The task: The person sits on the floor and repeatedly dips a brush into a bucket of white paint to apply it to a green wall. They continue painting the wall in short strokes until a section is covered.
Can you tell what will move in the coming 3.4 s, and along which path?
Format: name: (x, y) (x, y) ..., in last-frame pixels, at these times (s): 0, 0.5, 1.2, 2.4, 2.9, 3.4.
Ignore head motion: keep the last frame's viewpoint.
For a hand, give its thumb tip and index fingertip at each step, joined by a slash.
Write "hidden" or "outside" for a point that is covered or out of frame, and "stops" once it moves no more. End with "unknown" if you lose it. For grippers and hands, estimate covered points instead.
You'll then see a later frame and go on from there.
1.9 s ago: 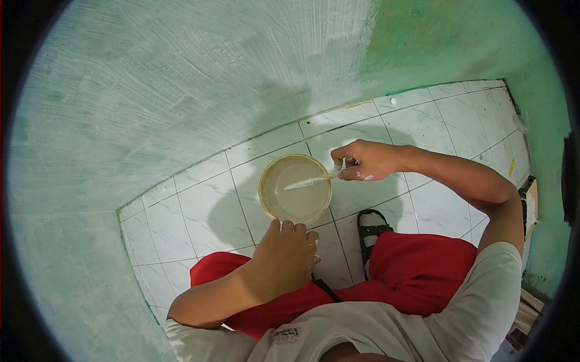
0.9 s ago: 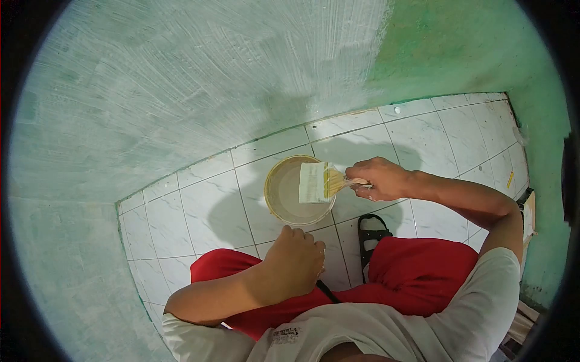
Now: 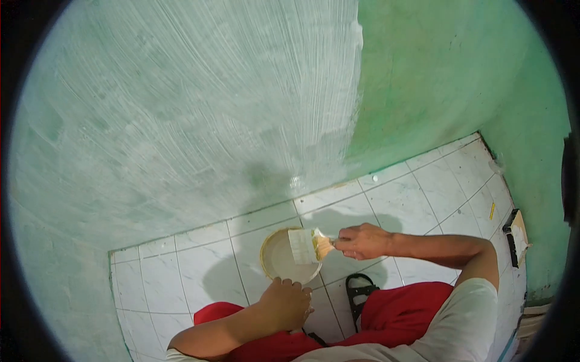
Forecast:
wide paintbrush with wooden handle: (320, 244) (376, 104) (375, 129) outside (381, 148) hidden
left hand: (309, 310)/(300, 295) (307, 314)/(297, 299) (305, 312)/(295, 294) (307, 306)/(294, 291) (313, 303)/(298, 287) (320, 292)/(307, 279)
right hand: (348, 254)/(342, 247) (402, 141)/(404, 123) (381, 154)/(386, 146) outside (392, 159)/(394, 150) unknown

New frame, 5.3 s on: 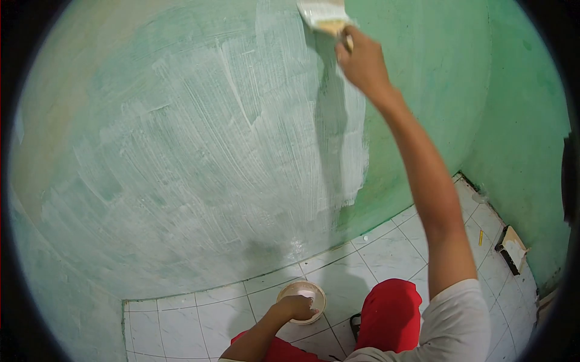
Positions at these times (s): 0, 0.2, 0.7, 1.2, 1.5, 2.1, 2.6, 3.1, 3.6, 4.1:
wide paintbrush with wooden handle: (331, 25) (336, 86) (338, 96) (330, 85) (324, 77) (313, 120) (297, 165) (284, 202) (310, 152) (348, 93)
left hand: (317, 311)/(307, 307) (316, 313)/(305, 308) (314, 319)/(305, 311) (310, 317)/(302, 308) (311, 315)/(304, 307) (311, 316)/(304, 308) (304, 319)/(298, 311) (305, 323)/(299, 316) (313, 322)/(307, 312) (322, 324)/(313, 315)
right hand: (339, 44)/(344, 35) (344, 108)/(349, 99) (356, 75)/(355, 77) outside (328, 103)/(333, 89) (327, 102)/(327, 105) (283, 27)/(286, 23) (286, 226)/(288, 210) (326, 137)/(324, 138) (356, 114)/(357, 101)

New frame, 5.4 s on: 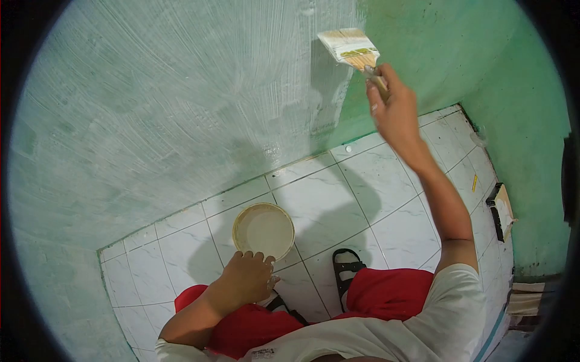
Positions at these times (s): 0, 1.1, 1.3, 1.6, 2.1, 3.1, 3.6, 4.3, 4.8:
wide paintbrush with wooden handle: (359, 57) (332, 125) (341, 102) (337, 97) (322, 160) (314, 123) (314, 165) (295, 112) (307, 141)
right hand: (369, 87)/(371, 78) (341, 131)/(340, 129) (353, 112)/(356, 107) (344, 123)/(346, 119) (326, 175)/(326, 167) (320, 146)/(320, 137) (319, 178)/(320, 172) (314, 127)/(313, 119) (316, 165)/(311, 151)

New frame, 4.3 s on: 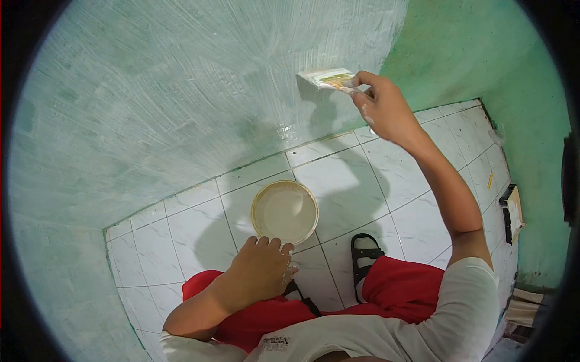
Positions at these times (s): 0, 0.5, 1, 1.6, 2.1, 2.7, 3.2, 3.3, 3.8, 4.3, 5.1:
wide paintbrush with wooden handle: (336, 81) (336, 118) (369, 152) (344, 158) (287, 217) (281, 219) (281, 217) (282, 217) (299, 209) (306, 207) (307, 207)
left hand: (293, 271)/(283, 251) (294, 270)/(284, 252) (298, 269)/(284, 251) (294, 267)/(281, 250) (304, 292)/(297, 277) (295, 292)/(289, 280) (299, 288)/(292, 275) (300, 287)/(293, 274) (307, 284)/(300, 266) (313, 281)/(305, 262) (308, 281)/(300, 264)
right hand: (357, 99)/(355, 91) (344, 143)/(341, 128) (379, 161)/(378, 152) (367, 170)/(361, 160) (299, 214)/(293, 212) (291, 220)/(289, 216) (296, 214)/(294, 212) (301, 214)/(297, 212) (315, 215)/(314, 207) (325, 211)/(323, 205) (328, 208)/(321, 201)

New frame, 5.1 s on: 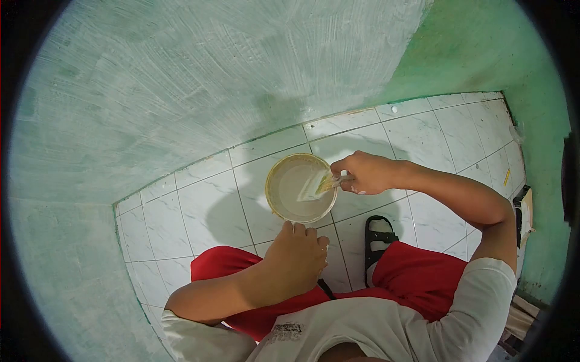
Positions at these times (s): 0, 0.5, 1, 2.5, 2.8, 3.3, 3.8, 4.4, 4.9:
wide paintbrush with wooden handle: (324, 184) (326, 182) (328, 183) (343, 171) (388, 114) (383, 116) (395, 91) (386, 114) (381, 106)
left hand: (321, 265)/(314, 246) (319, 266)/(312, 247) (321, 264)/(313, 246) (322, 266)/(315, 244) (329, 263)/(321, 243) (330, 251)/(315, 233) (327, 249)/(312, 232) (315, 254)/(297, 241) (315, 250)/(295, 239)
right hand: (348, 187)/(340, 179) (347, 186)/(340, 178) (351, 188)/(342, 183) (373, 191)/(364, 182) (399, 135)/(400, 126) (386, 125)/(388, 121) (399, 101)/(401, 98) (389, 123)/(391, 118) (383, 115)/(387, 109)

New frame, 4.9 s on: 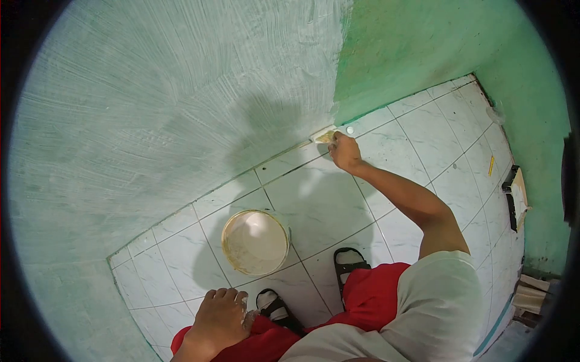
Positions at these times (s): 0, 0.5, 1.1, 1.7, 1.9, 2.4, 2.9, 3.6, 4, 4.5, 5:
wide paintbrush with wooden handle: (328, 137) (327, 147) (324, 142) (306, 151) (310, 150) (307, 149) (310, 150) (305, 159) (299, 158) (293, 161) (285, 165)
left hand: (256, 313)/(241, 302) (251, 314)/(236, 306) (240, 312)/(229, 299) (230, 316)/(224, 301) (231, 316)/(224, 300) (232, 313)/(227, 297) (232, 312)/(227, 296) (234, 316)/(227, 303) (233, 317)/(226, 305) (231, 320)/(226, 303) (228, 324)/(222, 308)
right hand: (331, 146)/(335, 138) (331, 159)/(334, 151) (329, 160)/(333, 154) (310, 161)/(314, 153) (317, 161)/(319, 156) (310, 160)/(314, 153) (313, 160)/(317, 153) (309, 169)/(313, 163) (303, 169)/(307, 162) (296, 173)/(300, 166) (286, 175)/(292, 171)

